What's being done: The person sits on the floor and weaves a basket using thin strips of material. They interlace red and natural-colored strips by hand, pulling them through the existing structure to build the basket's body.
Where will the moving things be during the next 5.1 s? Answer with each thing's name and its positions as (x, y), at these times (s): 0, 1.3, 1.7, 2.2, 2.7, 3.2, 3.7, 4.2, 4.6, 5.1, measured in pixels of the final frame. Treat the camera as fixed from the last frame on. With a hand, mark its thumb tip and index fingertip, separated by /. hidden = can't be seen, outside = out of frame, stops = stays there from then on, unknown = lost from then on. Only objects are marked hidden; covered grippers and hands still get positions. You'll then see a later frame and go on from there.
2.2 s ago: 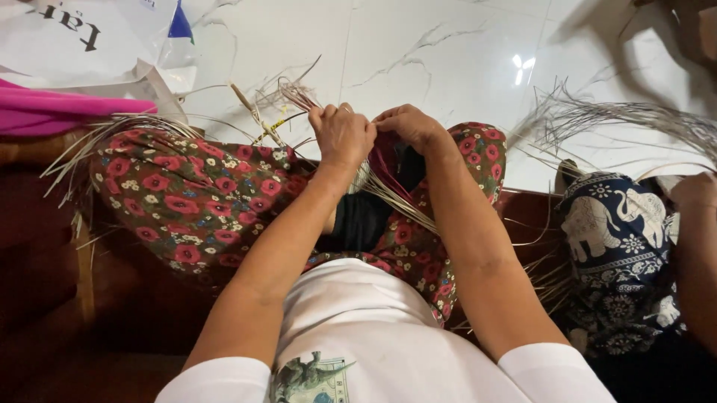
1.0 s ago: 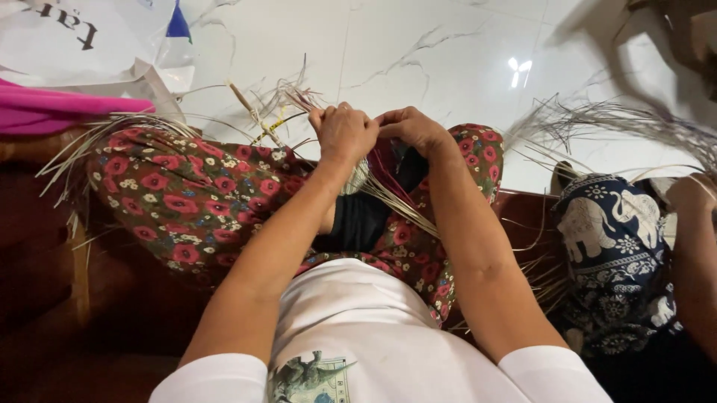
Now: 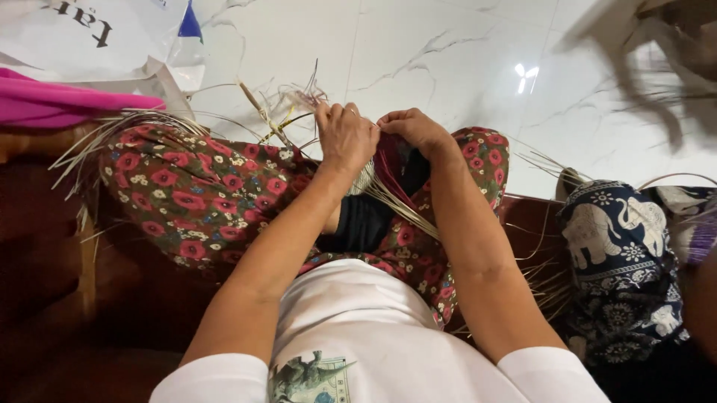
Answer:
partly woven basket with red and natural strips: (375, 163) (368, 165) (361, 163) (366, 164) (362, 162) (364, 163) (368, 163) (375, 162) (370, 170) (366, 174)
single thin red strip: hidden hidden hidden (364, 141) (356, 142) (359, 142) (300, 130) hidden hidden hidden
left hand: (377, 125)/(363, 132) (360, 106)/(358, 112) (286, 115)/(284, 98) (359, 145)/(359, 147) (339, 153)/(343, 158) (341, 152)/(348, 157) (224, 133)/(228, 137) (115, 147)/(119, 154) (139, 216)/(138, 210) (119, 155)/(114, 149)
right hand: (381, 128)/(377, 129) (380, 131)/(377, 131) (373, 142)/(371, 135) (375, 141)/(376, 138) (373, 140)/(366, 127) (375, 129)/(374, 126) (381, 130)/(380, 130) (389, 130)/(387, 129) (387, 155)/(383, 148) (393, 156)/(393, 151)

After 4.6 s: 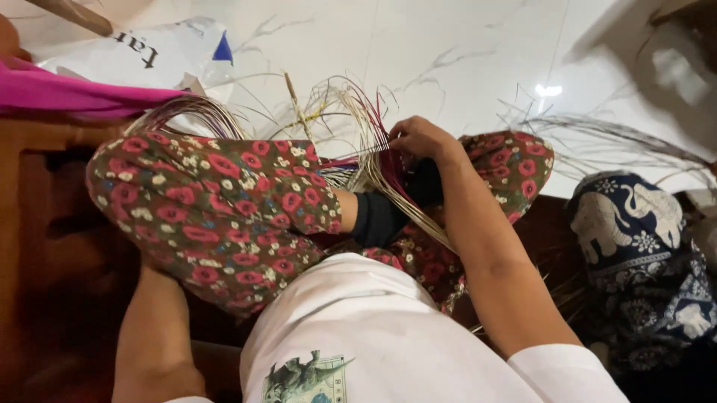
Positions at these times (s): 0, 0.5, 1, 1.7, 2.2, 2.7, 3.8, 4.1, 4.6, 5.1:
left hand: (171, 209)/(171, 205) (159, 153)/(155, 149) (352, 144)/(346, 146) (354, 149)/(349, 145) (361, 147)/(356, 151) (375, 158)/(370, 157) (381, 157)/(360, 154) (384, 148)/(361, 149) (395, 141)/(370, 138) (309, 76)/(315, 82)

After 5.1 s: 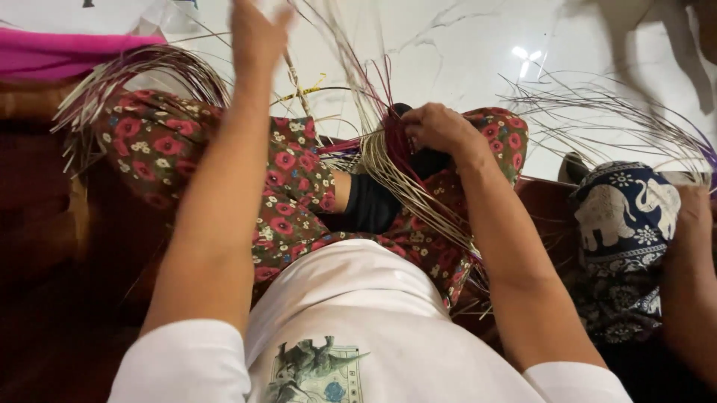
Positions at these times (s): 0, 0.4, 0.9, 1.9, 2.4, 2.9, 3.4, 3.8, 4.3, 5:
left hand: (299, 28)/(305, 36) (356, 126)/(356, 126) (351, 131)/(353, 134) (353, 129)/(351, 124) (348, 130)/(347, 127) (348, 129)/(347, 129) (348, 130)/(349, 126) (346, 131)/(347, 130) (357, 129)/(355, 127) (347, 126)/(346, 122)
right hand: (403, 132)/(402, 126) (373, 155)/(365, 150) (402, 89)/(397, 94) (388, 131)/(382, 131) (374, 133)/(376, 131) (370, 130)/(373, 129) (371, 127)/(374, 126) (363, 132)/(369, 130) (364, 123)/(375, 122) (365, 140)/(373, 136)

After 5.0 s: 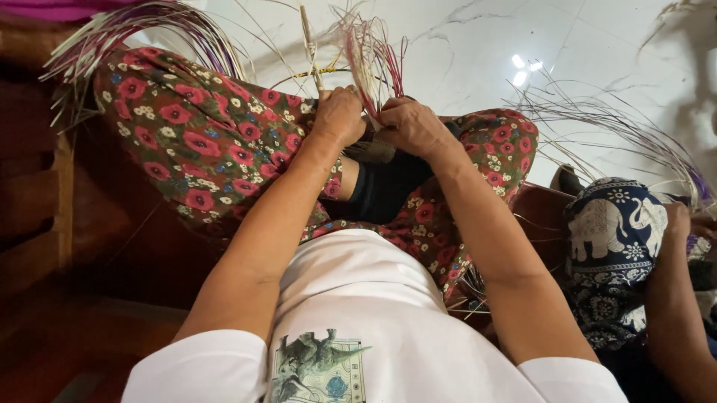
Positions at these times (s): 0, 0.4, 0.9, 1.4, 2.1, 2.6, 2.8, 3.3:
right hand: (377, 133)/(386, 129) (372, 108)/(384, 108) (376, 133)/(382, 128) (378, 111)/(387, 112) (384, 110)/(388, 107) (383, 124)/(388, 125) (389, 125)/(394, 124) (383, 116)/(389, 117)

